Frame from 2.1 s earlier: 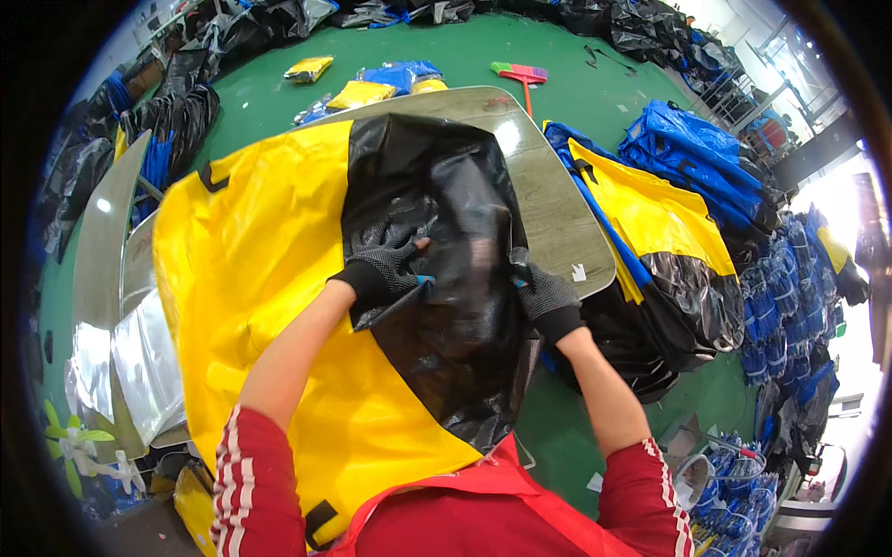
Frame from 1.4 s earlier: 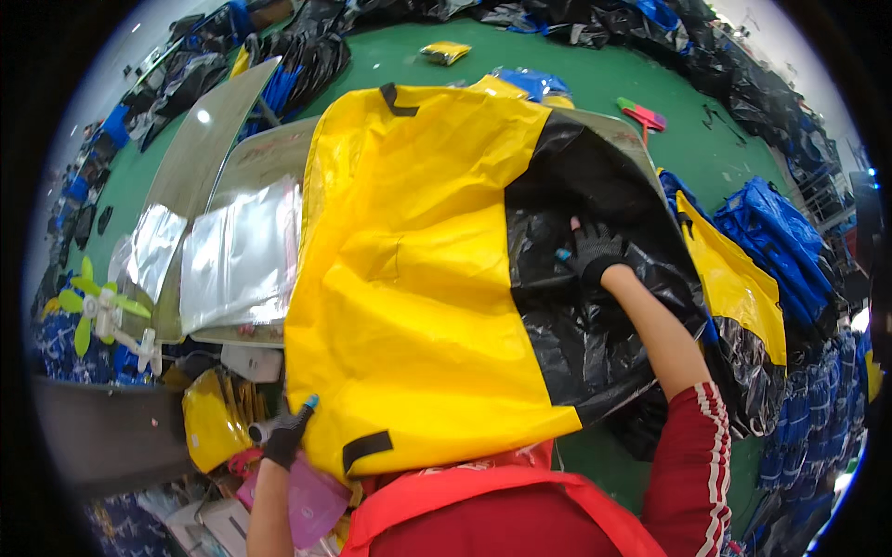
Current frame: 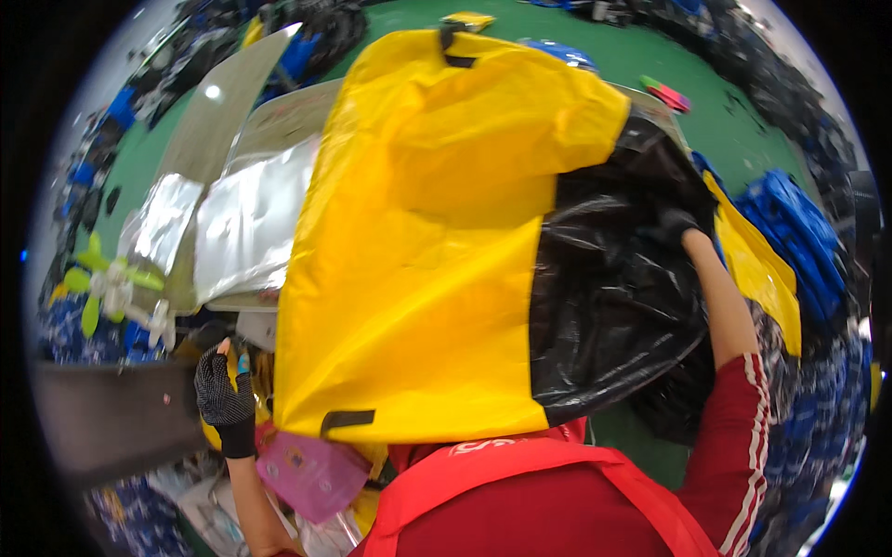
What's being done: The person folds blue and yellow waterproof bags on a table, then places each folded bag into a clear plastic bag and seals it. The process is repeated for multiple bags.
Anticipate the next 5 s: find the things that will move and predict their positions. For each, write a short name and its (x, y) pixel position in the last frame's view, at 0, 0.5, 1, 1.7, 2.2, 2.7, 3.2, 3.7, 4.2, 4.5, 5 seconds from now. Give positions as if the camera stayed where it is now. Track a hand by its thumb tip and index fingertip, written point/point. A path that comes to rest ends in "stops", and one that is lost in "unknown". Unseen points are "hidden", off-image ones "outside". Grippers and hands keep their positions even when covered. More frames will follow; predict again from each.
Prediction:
yellow and black waterproof bag: (474, 244) (494, 227) (499, 219) (513, 206) (520, 253) (530, 263) (532, 264) (556, 243) (529, 239) (512, 239) (558, 234)
left hand: (263, 360)/(244, 341) (565, 406)/(594, 387) (365, 112)/(375, 116) (592, 254)/(607, 219) (492, 199)/(501, 178) (420, 177)/(428, 155) (529, 243)/(545, 205) (600, 259)/(612, 217) (398, 309)/(415, 276) (316, 302)/(310, 296) (540, 249)/(552, 228)
right hand: (641, 233)/(647, 193) (606, 168)/(628, 150) (606, 173)/(629, 152) (628, 126)/(634, 104) (625, 261)/(605, 248) (644, 248)/(642, 216) (661, 212)/(670, 202) (652, 344)/(649, 323) (629, 240)/(630, 236) (628, 248)/(632, 243) (648, 259)/(655, 241)

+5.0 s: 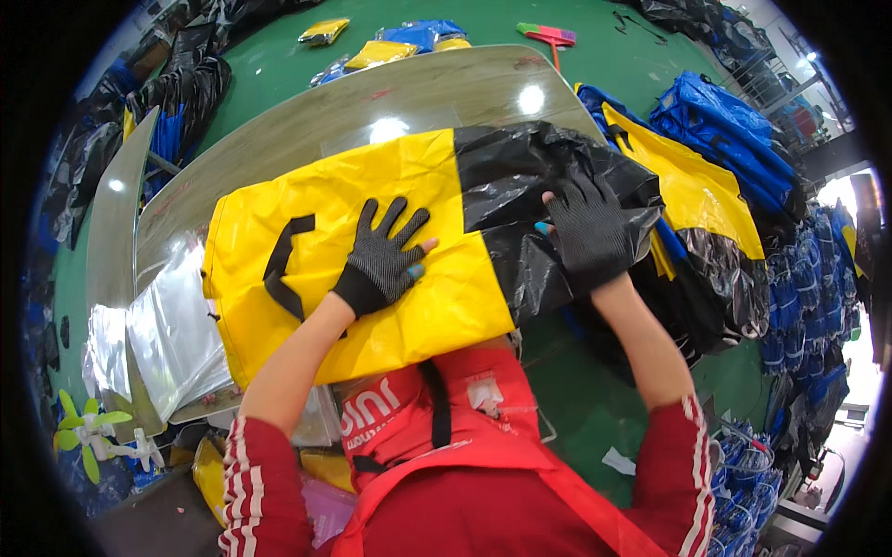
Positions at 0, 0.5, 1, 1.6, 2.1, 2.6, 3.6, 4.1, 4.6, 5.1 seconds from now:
yellow and black waterproof bag: (432, 251) (436, 267) (428, 257) (440, 256) (449, 260) (453, 252) (380, 278) (378, 259) (474, 230) (463, 226)
left hand: (420, 271)/(428, 242) (470, 305)/(498, 268) (279, 326)/(284, 296) (282, 282)/(267, 244) (526, 277)/(520, 219) (550, 261)/(537, 212) (266, 317)/(233, 300) (265, 268)/(278, 242) (518, 246)/(528, 200) (390, 220)/(372, 199)
right hand: (542, 240)/(546, 217) (521, 232)/(529, 222) (511, 189)/(523, 188) (511, 189)/(530, 190) (584, 189)/(586, 167) (591, 226)/(603, 206) (355, 288)/(360, 239) (384, 308)/(378, 281) (401, 317)/(393, 292) (490, 289)/(510, 228)

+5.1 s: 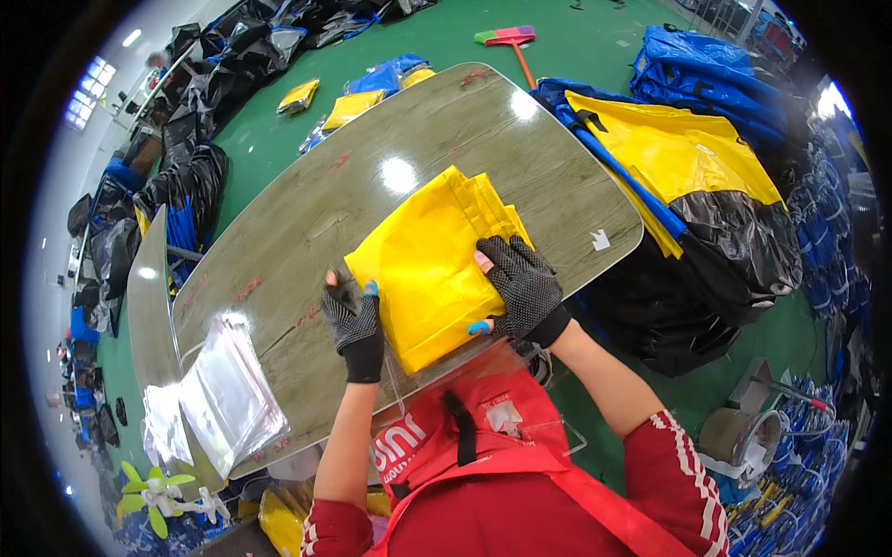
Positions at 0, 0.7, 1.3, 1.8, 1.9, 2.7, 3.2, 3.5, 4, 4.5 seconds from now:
yellow and black waterproof bag: (436, 267) (467, 295) (559, 275) (562, 375) (565, 375) (460, 390) (426, 413) (424, 408) (424, 406) (430, 411)
clear plastic bag: hidden (401, 279) (394, 281) (391, 300) (389, 300) (364, 288) (362, 317) (358, 302) (369, 297) (393, 311)
left hand: (371, 278)/(353, 262) (468, 336)/(442, 281) (368, 297)/(346, 268) (432, 357)/(418, 347) (436, 355)/(422, 345) (387, 316)/(387, 311) (375, 371)/(373, 368) (370, 378)/(368, 359) (347, 362)/(332, 350) (410, 436)/(390, 407)
right hand: (477, 320)/(478, 259) (525, 301)/(512, 286) (623, 307)/(612, 275) (618, 394)/(616, 351) (617, 404)/(617, 358) (511, 422)/(517, 378) (476, 324)/(481, 323) (451, 302)/(452, 307) (468, 351)/(487, 354) (465, 430)/(465, 386)

